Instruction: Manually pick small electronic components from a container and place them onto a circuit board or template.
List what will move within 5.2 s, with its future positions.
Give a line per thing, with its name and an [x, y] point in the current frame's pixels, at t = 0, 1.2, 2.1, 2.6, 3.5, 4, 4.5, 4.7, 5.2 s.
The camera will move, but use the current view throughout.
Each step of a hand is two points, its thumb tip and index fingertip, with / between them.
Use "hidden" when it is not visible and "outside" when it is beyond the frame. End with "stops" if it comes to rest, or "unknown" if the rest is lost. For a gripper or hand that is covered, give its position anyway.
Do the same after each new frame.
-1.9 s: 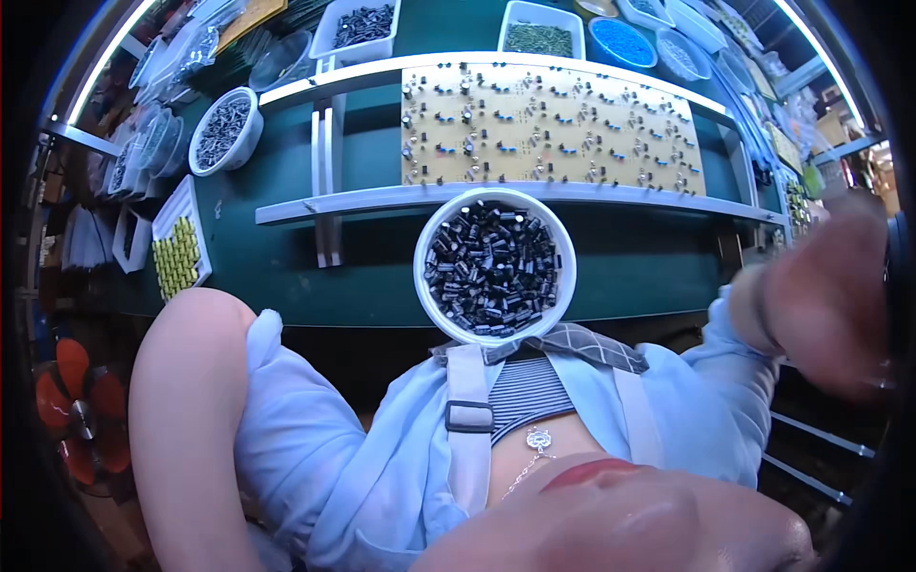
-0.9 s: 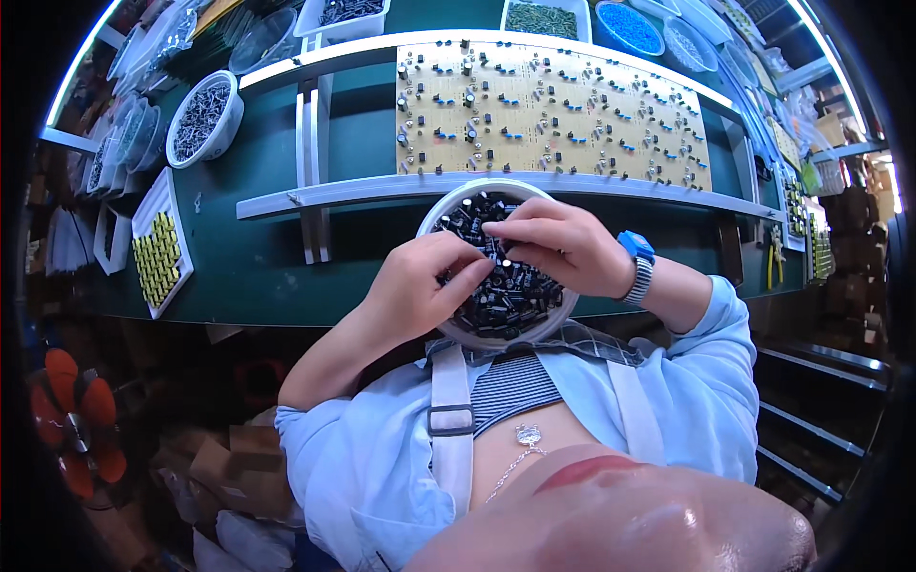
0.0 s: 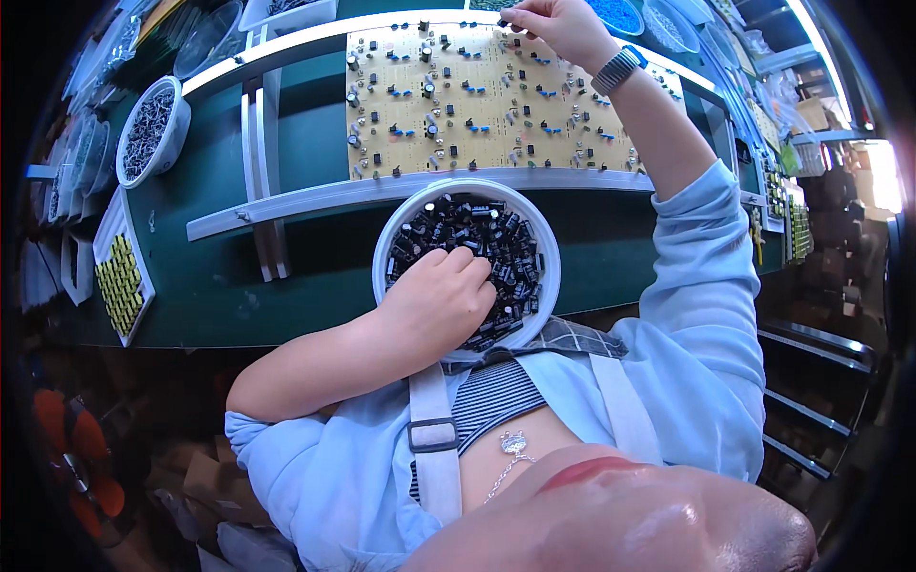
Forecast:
black cylindrical capacitor: hidden [336, 42] [347, 32] [354, 28] [358, 37] stops
black cylindrical capacitor: hidden hidden [447, 273] [467, 251] [505, 53] stops
black cylindrical capacitor: hidden hidden hidden hidden hidden [496, 283] [475, 102] [490, 87] [491, 88]
left hand: [471, 304]/[472, 299] [335, 47]/[335, 36] [342, 34]/[346, 26] [355, 35]/[356, 29] [478, 305]/[476, 297] [480, 292]/[494, 277] [462, 118]/[466, 101] [472, 85]/[471, 73] [484, 85]/[467, 83]
right hand: [508, 20]/[510, 26] [496, 216]/[474, 194] [477, 293]/[457, 278] [486, 256]/[469, 244] [503, 44]/[518, 49] [499, 47]/[517, 47] [496, 227]/[487, 206] [473, 304]/[461, 284] [497, 289]/[485, 273]

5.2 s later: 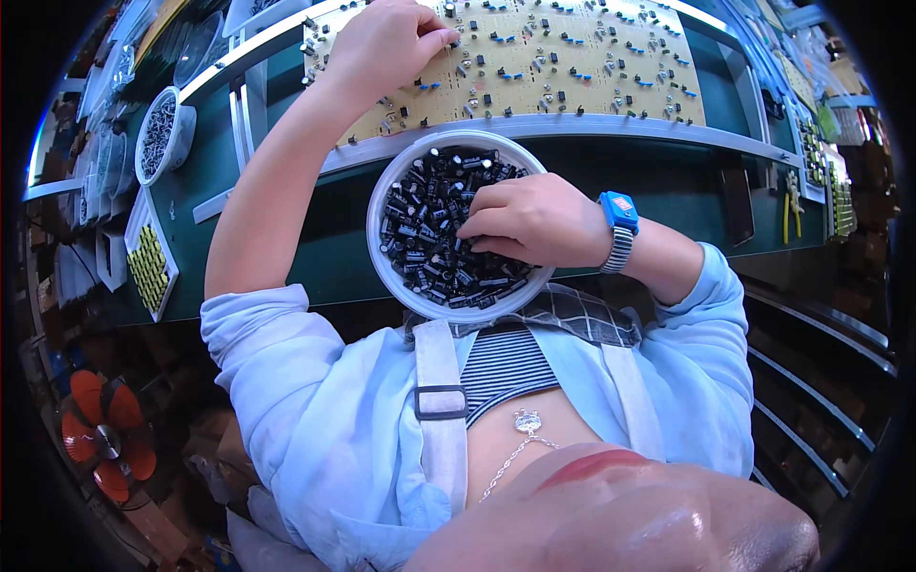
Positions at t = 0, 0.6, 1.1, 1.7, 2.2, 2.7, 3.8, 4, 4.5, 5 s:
black cylindrical capacitor: hidden [478, 223] [551, 52] [538, 66] [536, 74] stops
black cylindrical capacitor: hidden hidden hidden hidden hidden [459, 88] [462, 163] hidden hidden hidden
black cylindrical capacitor: hidden hidden hidden hidden hidden hidden [521, 63] [525, 34] stops
left hand: [450, 42]/[435, 43] [475, 41]/[470, 29] [471, 270]/[479, 252] [447, 256]/[449, 248] [468, 229]/[490, 207] [445, 90]/[455, 76] [473, 174]/[471, 144] [471, 264]/[480, 239] [471, 250]/[480, 242] [461, 255]/[468, 242]
right hand: [484, 250]/[470, 233] [493, 237]/[470, 219] [568, 51]/[557, 37] [553, 69]/[546, 55] [551, 75]/[540, 61] [491, 254]/[471, 233] [530, 81]/[524, 59] [538, 28]/[538, 34] [532, 33]/[547, 37] [528, 47]/[542, 36]

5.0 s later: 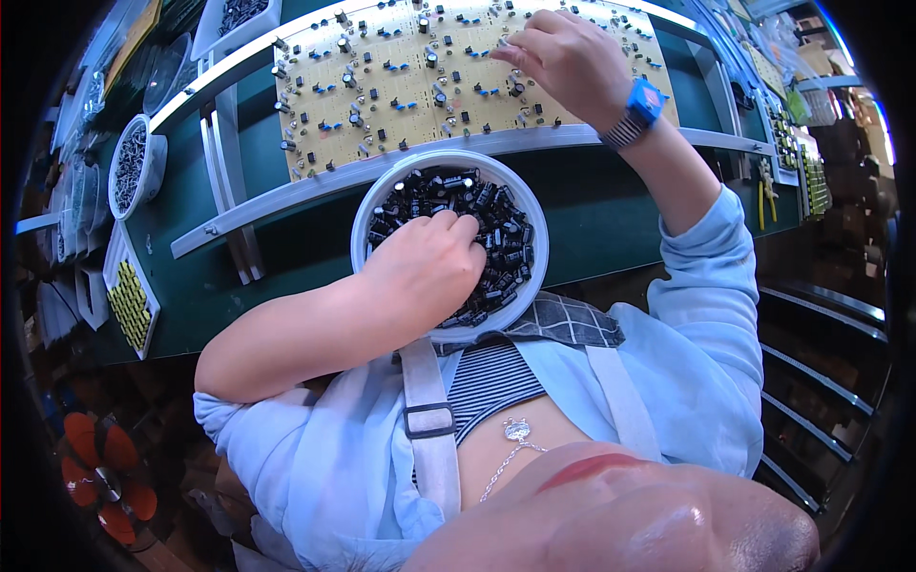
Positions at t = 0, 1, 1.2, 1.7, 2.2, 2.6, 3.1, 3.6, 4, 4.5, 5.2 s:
black cylindrical capacitor: hidden [540, 162] [492, 7] outside outside stops
black cylindrical capacitor: hidden hidden hidden hidden [500, 232] [586, 17] outside outside outside outside hidden
left hand: [455, 273]/[461, 260] [517, 166]/[533, 155] [486, 10]/[486, 10] outside outside [550, 165]/[542, 153] [516, 261]/[519, 253] [529, 255]/[532, 249] [539, 206]/[545, 203] [477, 15]/[476, 13] [474, 29]/[488, 19]
right hand: [508, 59]/[520, 47] [544, 253]/[531, 232] [539, 256]/[524, 238] [529, 262]/[509, 242] [535, 250]/[510, 232] [597, 33]/[586, 15] outside outside [555, 0]/outside [545, 276]/[523, 255] [542, 263]/[522, 250]

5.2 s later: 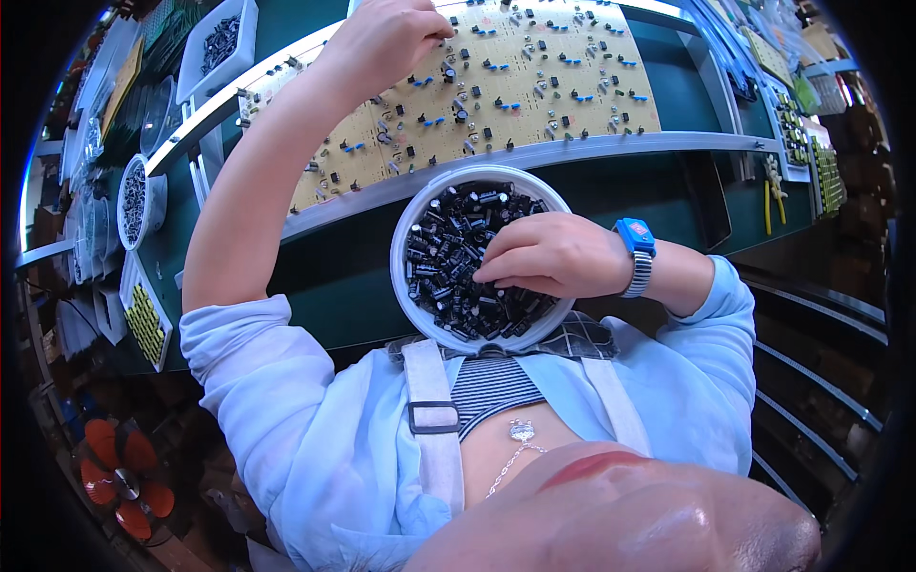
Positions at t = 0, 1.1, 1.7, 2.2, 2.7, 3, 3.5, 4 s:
black cylindrical capacitor: hidden hidden [519, 240] [528, 97] stops
left hand: [431, 49]/[446, 36] [486, 287]/[494, 279] [492, 272]/[510, 265] [517, 101]/[527, 89] [520, 90]/[526, 80] [522, 92]/[532, 87] stops
right hand: [510, 290]/[486, 279] [547, 57]/[539, 45] [538, 60]/[530, 49] [510, 290]/[491, 270] [491, 293]/[472, 279] [488, 288]/[468, 277] stops

